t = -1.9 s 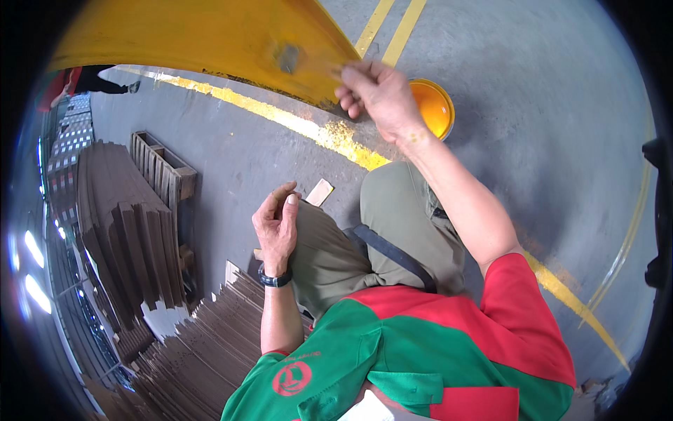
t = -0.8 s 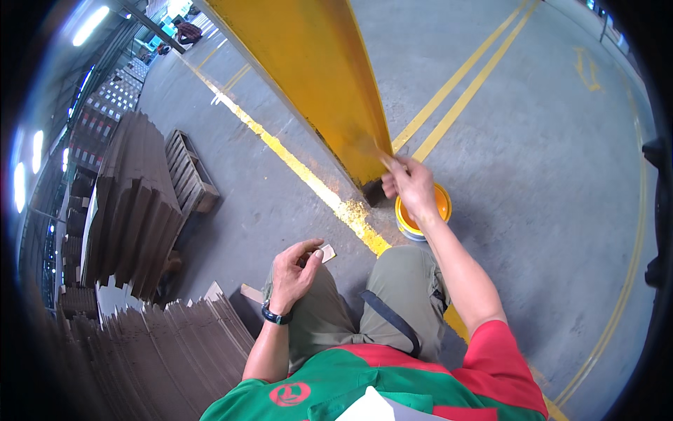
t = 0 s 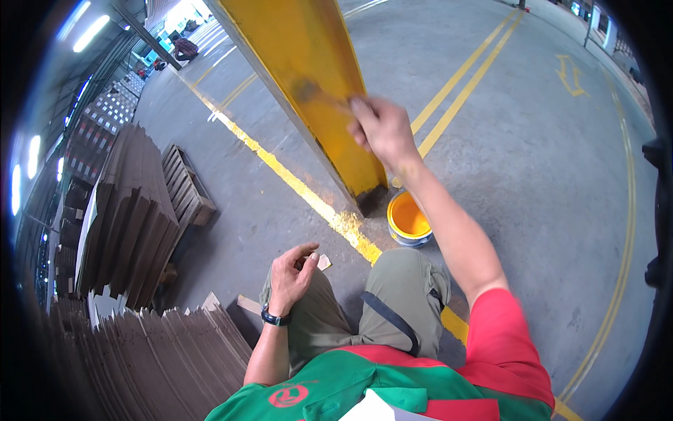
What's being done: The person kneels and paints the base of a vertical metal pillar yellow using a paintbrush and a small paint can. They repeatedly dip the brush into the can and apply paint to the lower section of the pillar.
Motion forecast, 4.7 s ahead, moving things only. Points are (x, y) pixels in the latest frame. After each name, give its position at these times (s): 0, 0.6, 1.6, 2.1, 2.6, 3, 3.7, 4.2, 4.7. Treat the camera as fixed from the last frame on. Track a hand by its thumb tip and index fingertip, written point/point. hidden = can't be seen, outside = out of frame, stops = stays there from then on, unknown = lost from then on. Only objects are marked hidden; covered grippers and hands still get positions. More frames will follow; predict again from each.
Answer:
wooden-handled paintbrush: (324, 98) (422, 209) (411, 216) (410, 218) (417, 225) (418, 189) outside (348, 122) (326, 20)
right hand: (355, 101)/(348, 107) (424, 205)/(425, 203) (419, 218)/(418, 213) (422, 225)/(416, 218) (434, 221)/(431, 224) (431, 196)/(433, 190) outside (364, 132)/(351, 121) (354, 49)/(330, 39)

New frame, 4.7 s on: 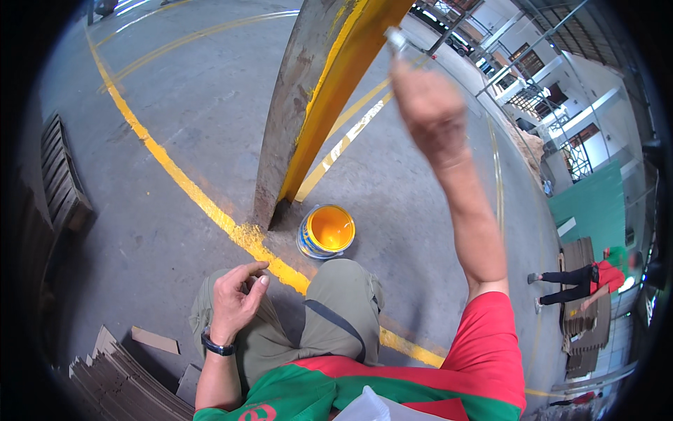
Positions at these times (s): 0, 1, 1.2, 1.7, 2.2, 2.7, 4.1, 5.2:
wooden-handled paintbrush: (397, 46) outside outside outside (444, 1) outside outside outside
left hand: (264, 280)/(263, 266) (261, 275)/(260, 263) (261, 275)/(260, 263) (258, 270)/(257, 260) (263, 261)/(262, 252) (275, 256)/(271, 247) (262, 277)/(252, 265) unknown

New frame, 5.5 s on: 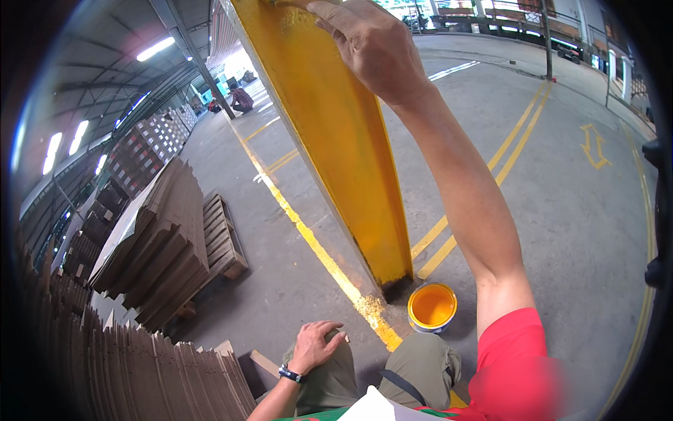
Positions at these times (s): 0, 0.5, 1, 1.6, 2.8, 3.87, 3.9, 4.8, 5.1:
wooden-handled paintbrush: (294, 3) (300, 3) hidden hidden hidden (432, 297) (433, 297) (438, 289) (383, 248)
right hand: (338, 25)/(318, 6) (340, 23)/(328, 0) (344, 21)/outside (334, 19)/outside (444, 141)/(443, 123) (438, 295)/(440, 293) (439, 297)/(441, 294) (457, 281)/(455, 282) (403, 256)/(402, 246)

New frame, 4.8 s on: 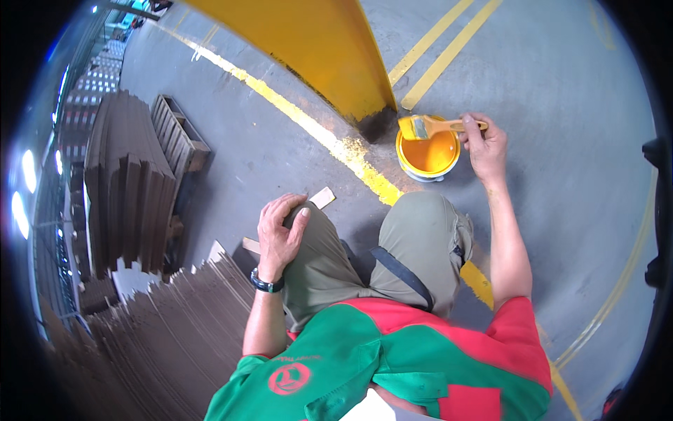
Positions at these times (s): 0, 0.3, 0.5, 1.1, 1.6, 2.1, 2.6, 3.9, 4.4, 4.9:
wooden-handled paintbrush: (436, 126) (342, 72) (311, 42) (318, 77) (349, 126) (313, 72) (335, 103) (367, 139) stops
left hand: (307, 211)/(302, 199) (314, 206)/(309, 194) (311, 206)/(307, 193) (308, 205)/(304, 192) (305, 208)/(302, 195) (302, 208)/(298, 196) (300, 209)/(297, 197) (295, 214)/(291, 201) stops
right hand: (462, 116)/(458, 117) (380, 80)/(375, 64) (361, 64)/(356, 41) (364, 97)/(350, 80) (375, 134)/(359, 122) (367, 109)/(343, 98) (370, 129)/(355, 116) (380, 147)/(373, 139) stops

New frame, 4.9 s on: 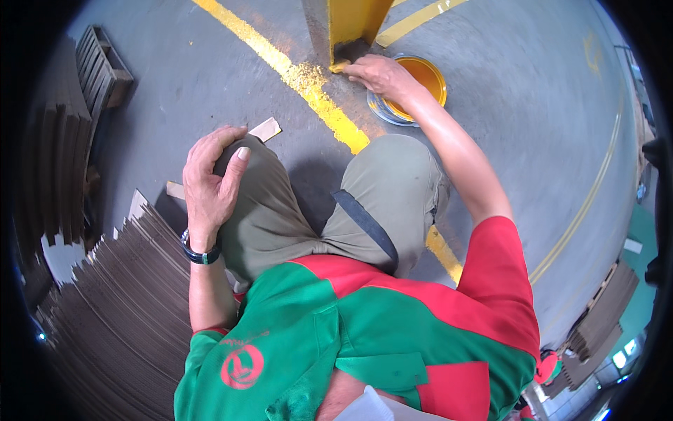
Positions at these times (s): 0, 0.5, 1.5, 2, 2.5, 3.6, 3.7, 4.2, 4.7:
wooden-handled paintbrush: (340, 67) (358, 45) (361, 37) (401, 42) hidden (355, 20) (361, 7) (353, 29) (345, 54)
left hand: (245, 151)/(240, 131) (233, 146)/(231, 130) stops
right hand: (353, 78)/(346, 68) (378, 28)/(381, 30) (379, 36)/(370, 46) (430, 42)/(419, 51) (412, 82)/(411, 85) (369, 16)/(359, 14) (391, 3)/(379, 2) (374, 18)/(364, 16) (356, 38)/(352, 38)

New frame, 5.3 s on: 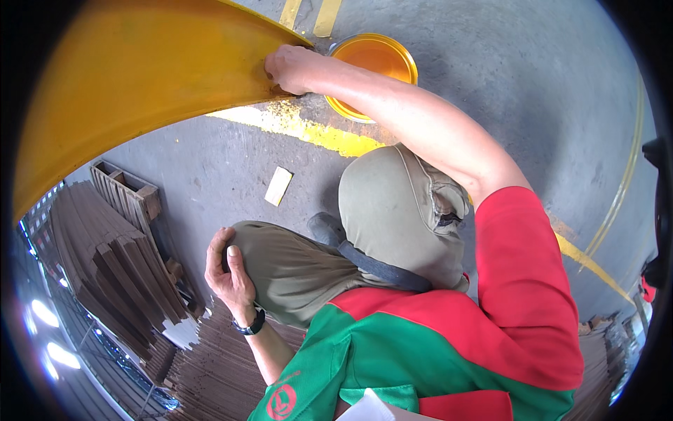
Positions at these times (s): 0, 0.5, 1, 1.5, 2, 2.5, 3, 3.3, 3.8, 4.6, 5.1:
wooden-handled paintbrush: (285, 87) (285, 89) (278, 76) (290, 92) (280, 88) (299, 55) (294, 48) (285, 56) (284, 64) (275, 85) (254, 92)
right hand: (276, 75)/(274, 73) (281, 70)/(275, 70) (281, 62)/(274, 64) (272, 70)/(275, 68) (275, 64)/(283, 61) (304, 33)/(313, 42) (306, 31)/(310, 45) (292, 38)/(295, 52) (290, 52)/(299, 58) (275, 61)/(276, 62) (262, 57)/(275, 65)

